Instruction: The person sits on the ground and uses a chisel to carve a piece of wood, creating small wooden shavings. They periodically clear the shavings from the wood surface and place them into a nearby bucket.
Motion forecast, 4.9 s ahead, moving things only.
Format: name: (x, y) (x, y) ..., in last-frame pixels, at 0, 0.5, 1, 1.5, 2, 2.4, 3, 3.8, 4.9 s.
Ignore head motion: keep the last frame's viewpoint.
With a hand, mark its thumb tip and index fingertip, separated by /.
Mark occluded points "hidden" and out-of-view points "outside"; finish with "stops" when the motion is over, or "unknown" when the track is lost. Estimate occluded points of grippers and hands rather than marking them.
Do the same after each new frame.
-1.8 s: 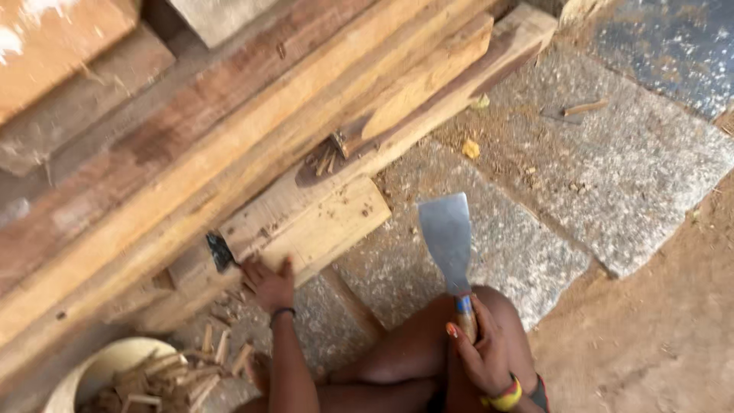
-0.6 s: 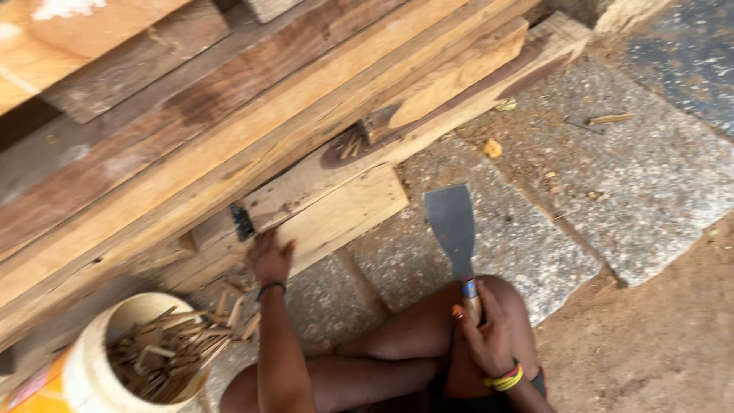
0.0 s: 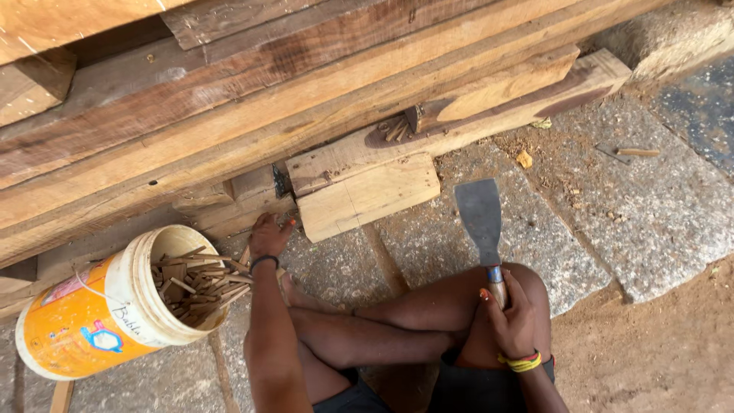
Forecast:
wide chisel with wooden handle: (489, 250) (476, 270) (456, 278) (454, 266) (458, 268) stops
left hand: (291, 223)/(274, 216) (240, 286)/(215, 283) (217, 282)/(169, 286) (239, 267)/(204, 262) (269, 255)/(246, 252) (282, 248)/(254, 224) (290, 265)/(259, 241) (279, 288)/(262, 262) (251, 235)/(249, 226)
right hand: (484, 289)/(499, 267) (468, 312)/(474, 292) (451, 319)/(454, 303) (452, 303)/(455, 288) (455, 303)/(457, 288) (452, 294)/(455, 285) (454, 296)/(455, 288) (459, 304)/(463, 292) (456, 297)/(457, 285)

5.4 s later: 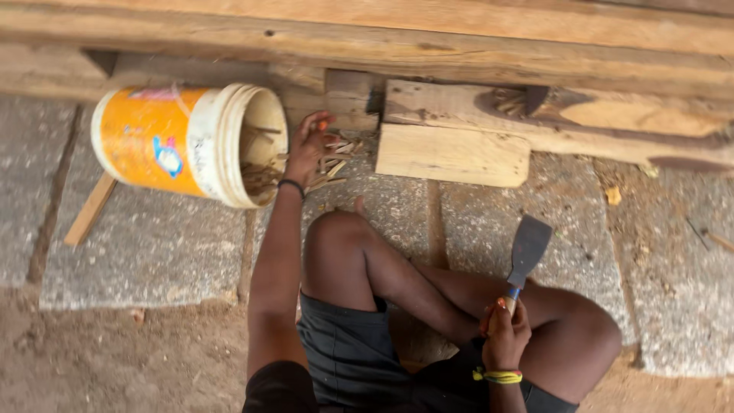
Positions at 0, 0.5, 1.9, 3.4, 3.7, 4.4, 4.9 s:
wide chisel with wooden handle: (518, 273) (515, 263) (499, 243) (470, 231) (477, 237) (495, 245) (497, 235)
small wooden peg: hidden hidden hidden hidden hidden (422, 155) (429, 133)
left hand: (323, 128)/(324, 116) (312, 133)/(312, 117) (303, 190)/(297, 184) (314, 177)/(313, 169) (316, 165)/(317, 158) (424, 137)/(424, 137) (425, 141)/(420, 112)
right hand: (503, 301)/(501, 293) (500, 290)/(497, 288) (484, 269)/(484, 266) (462, 258)/(459, 259) (465, 265)/(463, 263) (485, 267)/(480, 264) (485, 261)/(481, 257)

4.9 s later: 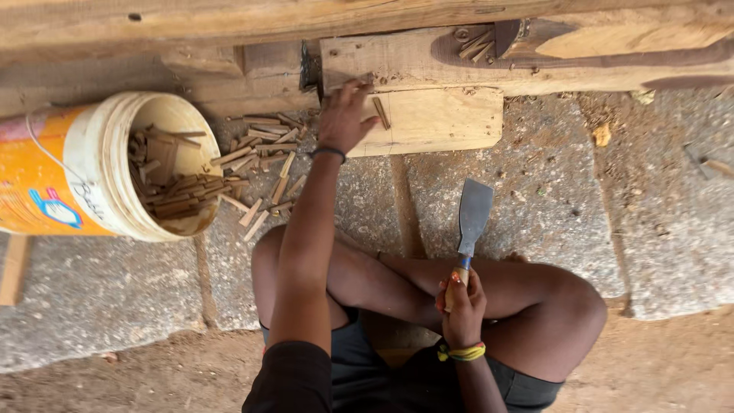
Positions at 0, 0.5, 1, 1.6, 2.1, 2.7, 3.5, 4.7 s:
wide chisel with wooden handle: (468, 243) (442, 195) (412, 184) (401, 184) (397, 178) (394, 180) (392, 171) (387, 164)
left hand: (377, 124)/(367, 86) (376, 135)/(375, 118) (374, 131)/(371, 92) (439, 169)/(436, 144) (434, 168)/(418, 164) (432, 160)/(415, 161) (428, 155)/(412, 155) (428, 148)/(410, 149)
right hand: (456, 277)/(451, 268) (427, 226)/(425, 226) (407, 217)/(411, 204) (404, 210)/(408, 192) (401, 204)/(405, 187) (400, 204)/(400, 185) (391, 196)/(395, 179) (386, 185)/(388, 171)

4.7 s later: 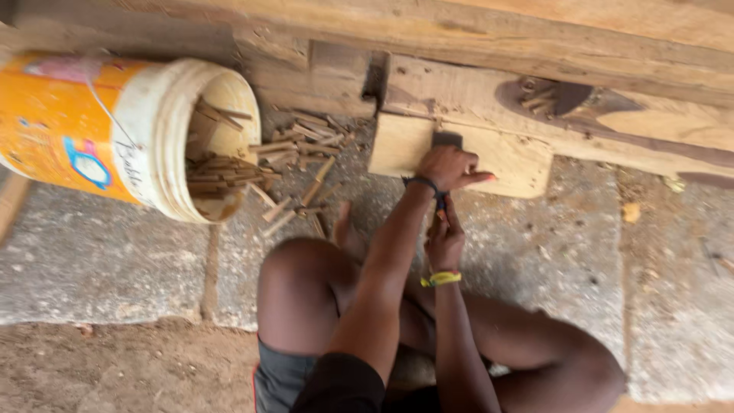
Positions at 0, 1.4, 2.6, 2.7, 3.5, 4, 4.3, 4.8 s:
wide chisel with wooden handle: (443, 189) (445, 182) (450, 173) (449, 174) (448, 171) (457, 170) (450, 173) (453, 167)
left hand: (491, 183)/(467, 178) (492, 166)/(468, 162) (494, 154)/(470, 155) (495, 156)/(470, 157) (494, 152)/(470, 152) (491, 147)/(467, 151) (495, 150)/(470, 151) (486, 145)/(467, 150)
right hand: (440, 211)/(443, 197) (442, 206)/(445, 189) (445, 198)/(448, 183) (440, 201)/(445, 185) (438, 196)/(444, 181) (463, 198)/(462, 183) (442, 199)/(449, 182) (456, 194)/(456, 177)

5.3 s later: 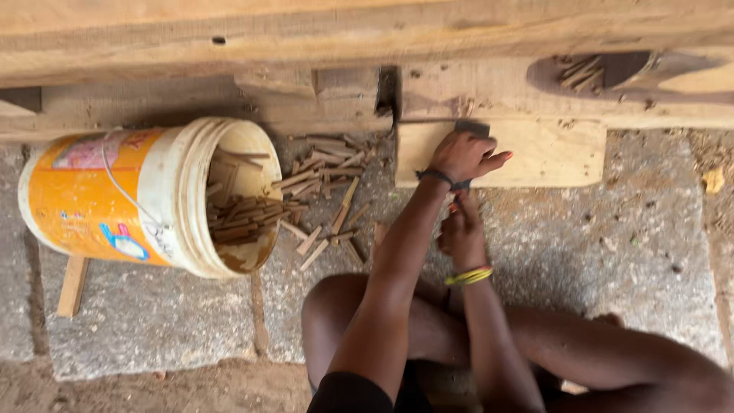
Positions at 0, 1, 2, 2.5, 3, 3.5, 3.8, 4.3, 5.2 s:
wide chisel with wooden handle: (463, 179) (557, 215) (486, 219) (484, 218) (480, 216) (479, 217) (477, 213) (478, 206) (475, 196)
left hand: (508, 156)/(478, 161) (438, 137)/(428, 125) (532, 212)/(518, 205) (529, 206)/(511, 204) (526, 205)/(504, 201) (524, 202)/(498, 200) (522, 201)/(497, 197) (526, 198)/(498, 193) (523, 185)/(495, 181)
right hand: (456, 207)/(450, 198) (541, 244)/(556, 221) (496, 251)/(495, 227) (495, 251)/(495, 226) (489, 249)/(489, 228) (485, 247)/(486, 225) (484, 246)/(487, 224) (483, 239)/(487, 218) (477, 228)/(483, 208)

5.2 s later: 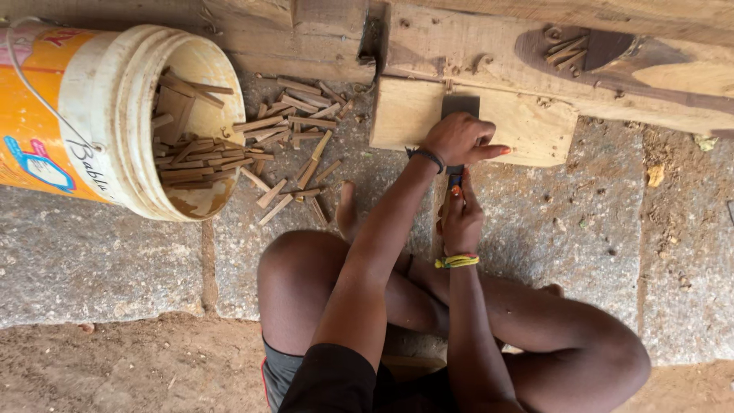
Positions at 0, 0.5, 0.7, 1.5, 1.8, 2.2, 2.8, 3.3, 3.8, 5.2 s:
wide chisel with wooden handle: (456, 161) (456, 150) (451, 141) (496, 184) (478, 185) (470, 181) (472, 181) (480, 190) (464, 186) (463, 149)
small wooden peg: (448, 89) (447, 96) (446, 98) (443, 107) (437, 98) (437, 97) (440, 99) (451, 94) stops
left hand: (505, 153)/(477, 148) (507, 143)/(474, 139) (505, 135)/(478, 128) (443, 114)/(426, 88) (452, 138)/(446, 110) (452, 134)/(446, 115) (445, 123)/(442, 92) (498, 154)/(496, 110) (515, 186)/(495, 176) (512, 144)/(483, 138)
right hand: (456, 191)/(463, 173) (454, 176)/(462, 160) (453, 175)/(458, 158) (494, 211)/(499, 192) (474, 214)/(484, 192) (465, 209)/(479, 188) (465, 210)/(481, 188) (483, 218)/(487, 196) (474, 217)/(470, 194) (465, 175)/(466, 156)

